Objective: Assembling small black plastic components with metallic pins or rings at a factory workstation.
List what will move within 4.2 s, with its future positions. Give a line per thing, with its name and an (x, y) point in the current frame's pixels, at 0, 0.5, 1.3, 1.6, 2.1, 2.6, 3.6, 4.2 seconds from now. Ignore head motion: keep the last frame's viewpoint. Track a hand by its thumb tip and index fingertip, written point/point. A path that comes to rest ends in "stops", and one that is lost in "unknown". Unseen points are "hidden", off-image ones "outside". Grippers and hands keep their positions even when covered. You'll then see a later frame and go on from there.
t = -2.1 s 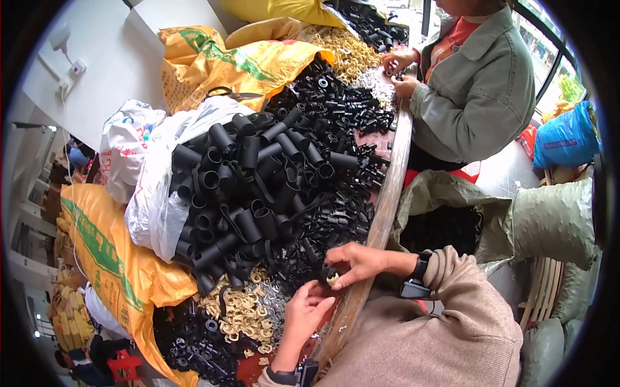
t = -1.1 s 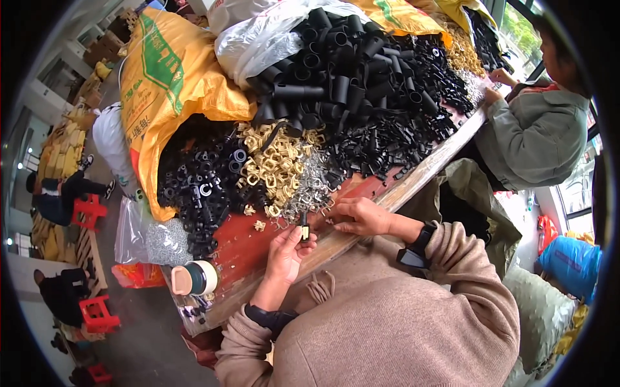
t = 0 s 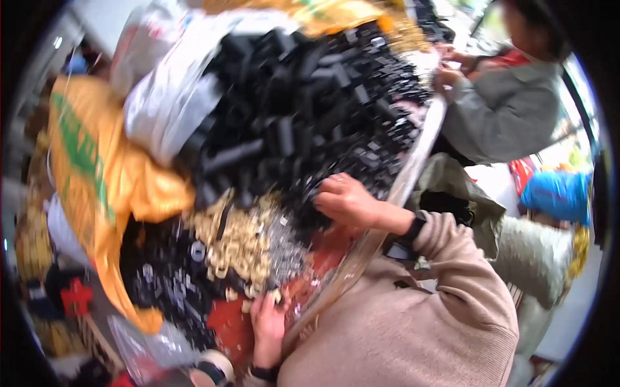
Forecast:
black plastic stem with beige clip: (274, 294) (282, 288) (294, 249) (300, 248) hidden hidden (281, 255) (284, 257)
small black plastic clip: hidden hidden (310, 223) (299, 237) hidden hidden hidden hidden
black plastic tube housing: hidden hidden hidden hidden hidden (313, 139) (303, 245) (303, 244)
left hand: (268, 294)/(275, 288) (277, 292)/(285, 286) (290, 253)/(295, 246) (295, 251)/(300, 242) (304, 251)/(315, 249) (296, 252)/(304, 249) (285, 257)/(286, 244) (287, 262)/(287, 250)
right hand: (325, 209)/(323, 204) (312, 225)/(302, 218) (315, 222)/(306, 216) (310, 250)/(300, 235) (317, 261)/(310, 248) (318, 151)/(314, 128) (299, 256)/(293, 233) (308, 258)/(300, 232)

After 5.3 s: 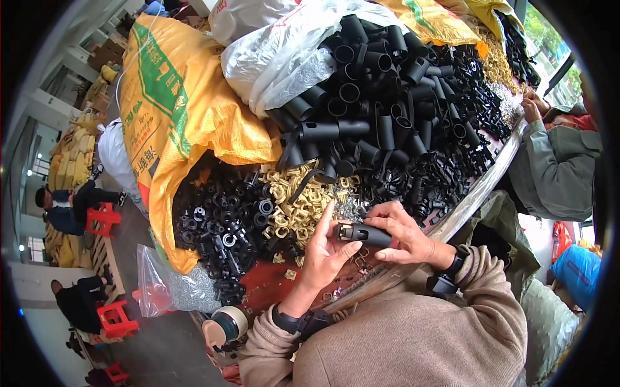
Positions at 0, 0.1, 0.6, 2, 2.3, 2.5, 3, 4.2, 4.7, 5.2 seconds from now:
black plastic tube housing: (369, 235) (375, 242) (385, 247) hidden hidden hidden hidden hidden hidden hidden
left hand: (360, 244)/(334, 204) (366, 250)/(337, 203) (378, 251)/(351, 208) (356, 269)/(354, 261) (357, 270)/(355, 258) (346, 256)/(344, 251) (333, 253)/(331, 251) (339, 249)/(337, 247) (349, 255)/(349, 252) (267, 219)/(257, 206)
right hand: (375, 257)/(370, 215) (381, 268)/(363, 215) (403, 269)/(366, 229) (371, 245)/(371, 240) (364, 249)/(368, 241) (351, 250)/(351, 247) (338, 244)/(337, 243) (348, 249)/(343, 244) (358, 252)/(360, 256) (360, 249)/(362, 249)

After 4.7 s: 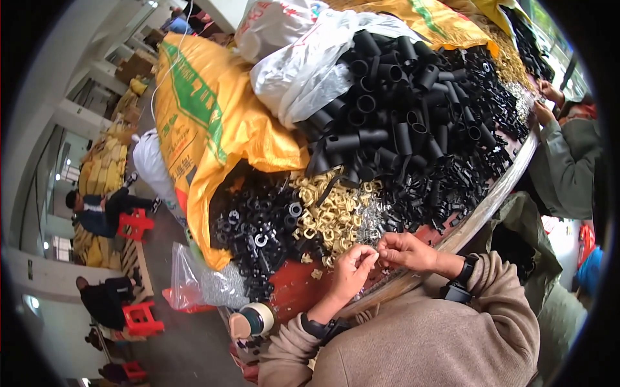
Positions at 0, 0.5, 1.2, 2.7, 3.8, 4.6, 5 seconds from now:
black plastic stem: hidden (290, 215) (307, 231) (387, 254) (366, 244) (377, 252) (385, 257)
left hand: (374, 256)/(373, 254) (298, 221)/(289, 208) (306, 240)/(298, 230) (387, 259)/(394, 256) (357, 248)/(367, 242) (373, 261)/(381, 247) (383, 266)/(389, 251)
right hand: (381, 253)/(383, 257) (384, 251)/(386, 251) (391, 251)/(392, 251) (398, 262)/(401, 256) (381, 237)/(385, 240) (379, 258)/(383, 271) (388, 265)/(388, 274)

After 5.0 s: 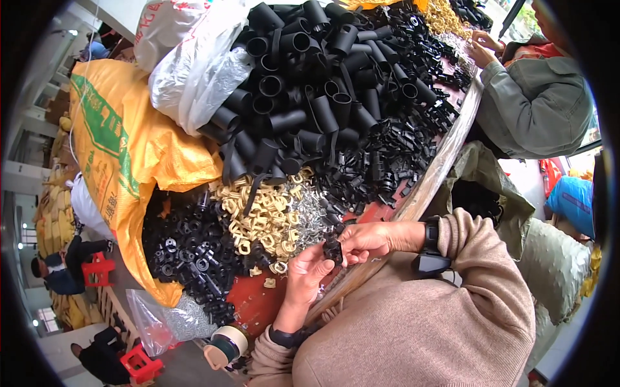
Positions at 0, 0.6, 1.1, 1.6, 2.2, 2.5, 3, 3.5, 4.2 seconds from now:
black plastic stem: (332, 251) (318, 238) (328, 233) (316, 237) (321, 235) (324, 238) (318, 236) (320, 240) (321, 242)
left hand: (333, 262)/(335, 243) (310, 244)/(317, 230) (323, 244)/(325, 227) (311, 247)/(317, 233) (314, 246)/(319, 233) (317, 248)/(321, 233) (313, 250)/(317, 236) stops
right hand: (339, 255)/(342, 265) (337, 214)/(330, 237) (335, 214)/(319, 226) (340, 222)/(324, 223) (333, 224)/(313, 214) (333, 228)/(314, 220) (336, 229)/(339, 233) (340, 233)/(346, 235) (339, 235)/(342, 232)

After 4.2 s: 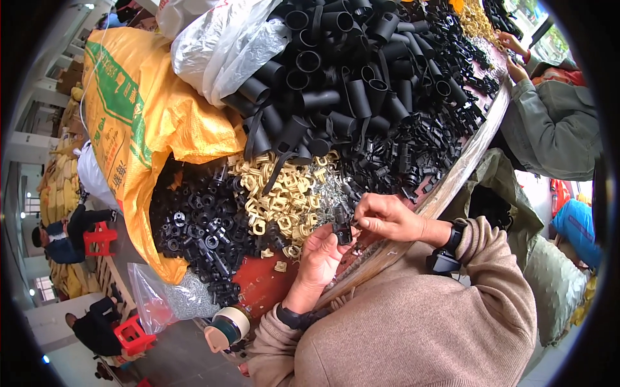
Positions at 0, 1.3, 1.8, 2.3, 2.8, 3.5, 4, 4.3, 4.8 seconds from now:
black plastic stem: (342, 229) (340, 241) (313, 240) (334, 230) (338, 231) (343, 226) (346, 225) (347, 228) (334, 234)
small metal ring clip: (354, 224) (348, 243) hidden hidden hidden hidden hidden hidden hidden
beige plastic clip: hidden hidden hidden (346, 227) (354, 228) (357, 221) (363, 217) (354, 232) (333, 240)
left hand: (331, 236)/(342, 225) (332, 249)/(340, 241) (311, 248)/(317, 240) (328, 237)/(337, 228) (331, 238)/(338, 231) (334, 232)/(343, 224) (339, 232)/(346, 224) (341, 236)/(348, 227) (329, 238)/(340, 234)
right hand: (361, 225)/(364, 222) (357, 244)/(354, 232) (329, 223)/(331, 213) (351, 234)/(361, 236) (359, 231)/(362, 233) (357, 226)/(357, 227) (366, 214)/(361, 219) (357, 228)/(357, 228) (366, 204)/(370, 195)

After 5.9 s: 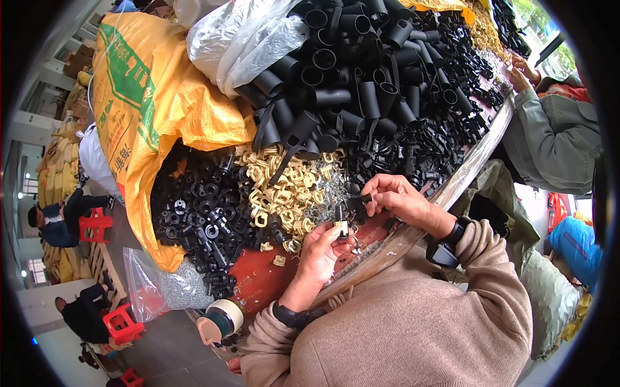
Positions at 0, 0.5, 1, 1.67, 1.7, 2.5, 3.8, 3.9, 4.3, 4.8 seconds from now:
black plastic stem: (341, 222) (352, 225) (343, 222) (330, 216) (330, 216) (347, 231) hidden hidden hidden hidden
small black plastic clip: (357, 201) (355, 222) (344, 217) (330, 210) (329, 209) (353, 231) hidden hidden hidden hidden
black plastic tube housing: hidden hidden hidden (362, 153) (365, 156) (379, 220) (386, 248) (385, 248) (385, 240) (480, 205)
left hand: (335, 227)/(343, 224) (347, 231)/(352, 223) (355, 238)/(364, 229) (329, 227)/(333, 217) (327, 227)/(331, 216) (340, 235)/(342, 222) (373, 247)/(373, 222) (375, 246)/(375, 220) (369, 243)/(362, 216) (310, 240)/(299, 222)
right hand: (372, 196)/(368, 194) (363, 229)/(355, 216) (366, 245)/(359, 230) (366, 161)/(364, 134) (369, 165)/(366, 138) (388, 231)/(380, 206) (385, 274)/(356, 235) (381, 270)/(357, 232) (384, 249)/(371, 220) (479, 206)/(484, 199)

